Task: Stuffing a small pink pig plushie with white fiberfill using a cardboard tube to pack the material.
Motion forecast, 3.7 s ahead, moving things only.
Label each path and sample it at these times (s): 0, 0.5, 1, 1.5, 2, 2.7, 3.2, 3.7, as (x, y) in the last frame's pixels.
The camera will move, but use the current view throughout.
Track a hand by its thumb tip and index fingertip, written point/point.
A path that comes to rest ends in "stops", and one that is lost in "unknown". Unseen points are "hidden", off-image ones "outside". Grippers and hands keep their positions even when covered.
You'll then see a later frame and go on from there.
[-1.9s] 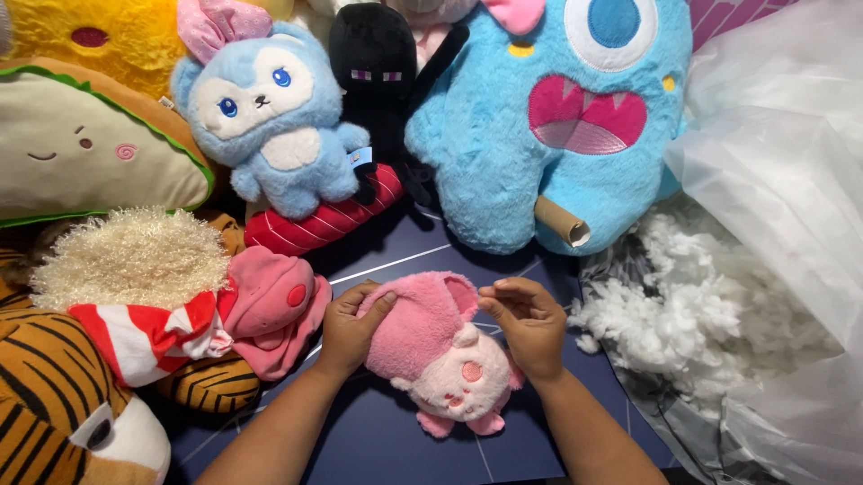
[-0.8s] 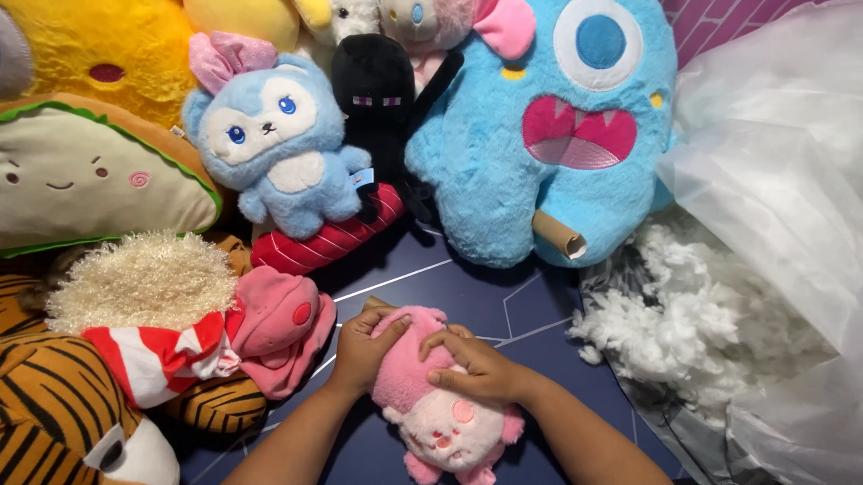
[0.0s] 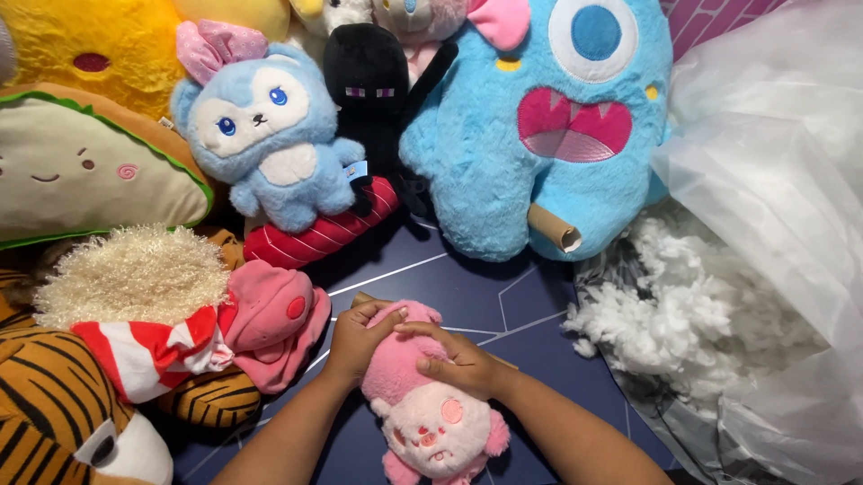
small pink pig plushie: (426, 391) (427, 352) (418, 348) (406, 357) (402, 334) (406, 339) (412, 338) (414, 345)
left hand: (402, 308)/(402, 305) (429, 339)/(417, 304) (431, 331)/(421, 299) (425, 347)/(417, 307) (412, 327)/(396, 287) (415, 336)/(398, 294) (419, 328)/(407, 290) (424, 341)/(411, 299)
right hand: (419, 360)/(397, 329) (461, 325)/(477, 293) (444, 332)/(480, 284) (432, 338)/(438, 280) (437, 337)/(463, 281) (436, 341)/(435, 328) (428, 330)/(446, 300) (431, 337)/(436, 322)

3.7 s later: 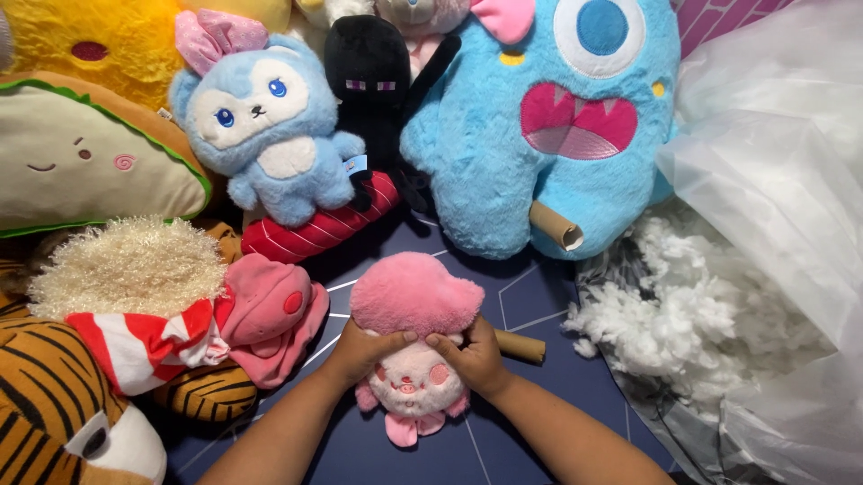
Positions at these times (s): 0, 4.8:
right hand: (430, 334)/(435, 319) (462, 315)/(455, 330)

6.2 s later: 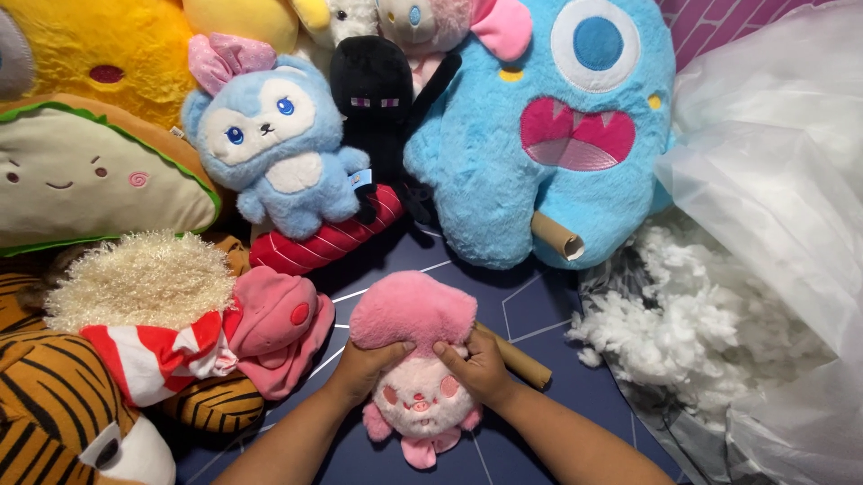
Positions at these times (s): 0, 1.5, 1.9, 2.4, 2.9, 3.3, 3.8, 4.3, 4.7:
small pink pig plushie: (415, 360) (417, 355) (398, 336) (388, 329) (380, 323) (406, 357) (408, 350) (412, 358) (408, 368)
long brown cardboard tube: (512, 357) (512, 357) (512, 357) (508, 296) (511, 315) (518, 327) (509, 331) stops
left hand: (412, 348)/(407, 319) (408, 348)/(406, 315) (380, 323)/(376, 296) (360, 313)/(354, 286) (348, 313)/(341, 286) (397, 332)/(388, 300) (403, 336)/(395, 306) stops
right hand: (436, 346)/(433, 336) (471, 316)/(485, 309) (480, 305)/(481, 285) (492, 302)/(496, 266) (474, 321)/(472, 287) (480, 323)/(470, 297) (477, 321)/(479, 315) (477, 319)/(469, 301) (472, 328)/(475, 330)

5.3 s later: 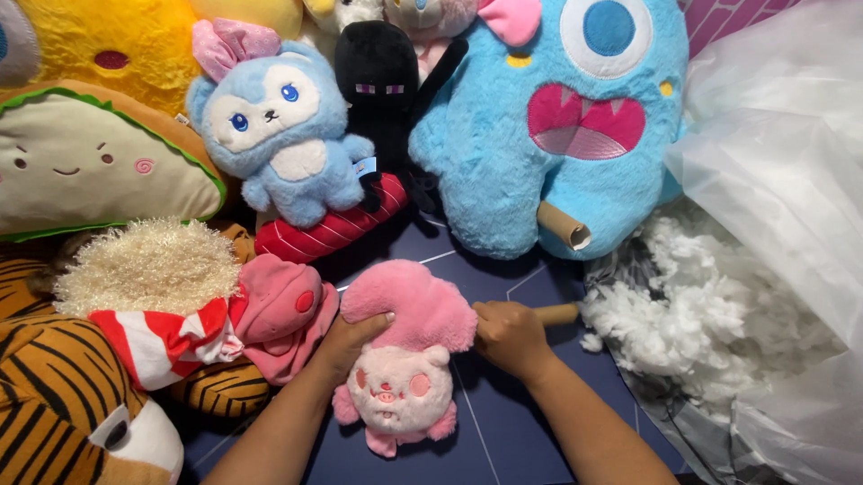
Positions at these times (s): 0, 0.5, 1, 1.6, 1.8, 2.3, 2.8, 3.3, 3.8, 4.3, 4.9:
small pink pig plushie: (403, 350) (401, 352) (399, 358) (398, 358) (398, 353) (400, 347) (410, 349) (421, 357) (430, 361) (432, 363) (417, 357)
long brown cardboard tube: (507, 322) (525, 313) (513, 312) (504, 325) (518, 316) (513, 318) (507, 322) (507, 325) (508, 331) (515, 331) (525, 312)
left hand: (397, 323)/(391, 288) (406, 323)/(395, 289) (409, 327)/(404, 303) (404, 321)/(401, 299) (401, 319)/(395, 294) (399, 317)/(388, 284) (411, 323)/(397, 292) (422, 335)/(411, 305) (428, 337)/(420, 313) (432, 337)/(421, 308) (416, 326)/(411, 301)
right hand: (474, 317)/(479, 328) (485, 308)/(482, 312) (470, 319)/(481, 327) (462, 330)/(469, 340) (477, 318)/(482, 326) (480, 325)/(481, 323) (470, 320)/(477, 325) (468, 316)/(479, 325) (472, 317)/(482, 323) (474, 310)/(488, 319) (482, 317)/(492, 318)

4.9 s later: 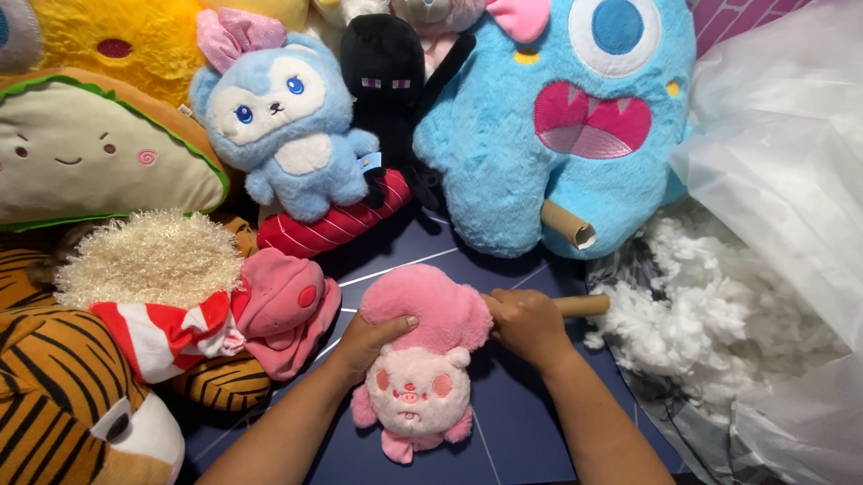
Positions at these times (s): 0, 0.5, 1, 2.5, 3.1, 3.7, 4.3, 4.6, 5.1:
small pink pig plushie: (419, 353) (409, 359) (402, 363) (404, 362) (407, 349) (415, 351) (428, 356) (430, 357) (421, 353)
long brown cardboard tube: (527, 310) (519, 315) (505, 327) (509, 329) (517, 324) (530, 322) (523, 328) stops
left hand: (419, 323)/(414, 298) (419, 326)/(413, 299) (413, 326)/(406, 301) (412, 322)/(404, 295) (407, 312)/(397, 283) (416, 319)/(407, 292) (424, 328)/(414, 301) (426, 330)/(413, 300) (420, 324)/(409, 295)
right hand: (484, 314)/(494, 315) (477, 322)/(485, 328) (456, 336)/(474, 346) (469, 333)/(471, 342) (477, 326)/(480, 327) (487, 314)/(492, 317) (482, 312)/(487, 309) (481, 311)/(482, 309) (484, 316)/(487, 327)

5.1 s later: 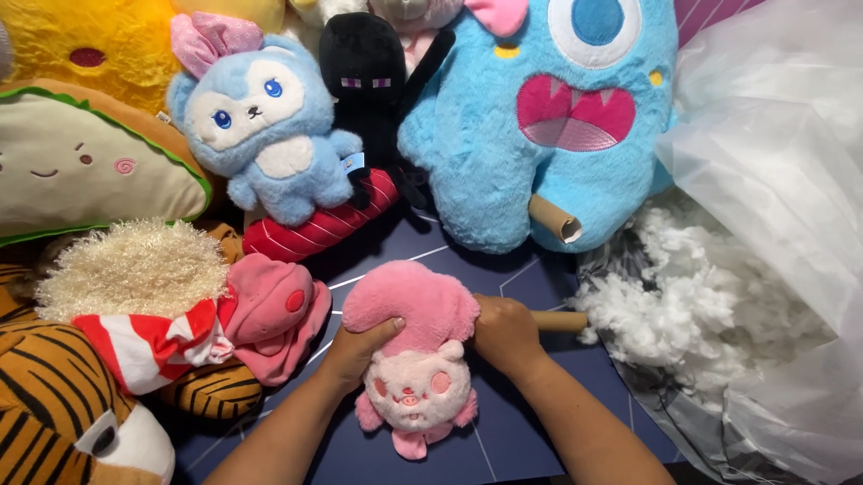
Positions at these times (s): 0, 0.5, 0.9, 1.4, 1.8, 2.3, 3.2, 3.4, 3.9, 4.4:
small pink pig plushie: (411, 352) (403, 352) (404, 356) (401, 354) (396, 327) (422, 338) (424, 348) (426, 350) (423, 344) (432, 358)
long brown cardboard tube: (510, 321) (515, 314) (512, 318) (508, 318) (533, 313) stops
left hand: (408, 322)/(398, 294) (402, 317)/(391, 291) (404, 319)/(392, 291) (400, 316)/(388, 289) (373, 297)/(368, 275) (395, 306)/(409, 290) (414, 345)/(418, 314) (414, 346)/(415, 314) (410, 346)/(413, 316) (418, 355)/(422, 321)
right hand: (475, 312)/(477, 323) (474, 318)/(477, 327) (469, 323)/(473, 330) (467, 325)/(471, 330) (481, 293)/(500, 265) (449, 315)/(449, 297) (430, 336)/(434, 315) (432, 337)/(435, 313) (434, 333)/(439, 314) (445, 320)/(454, 283)

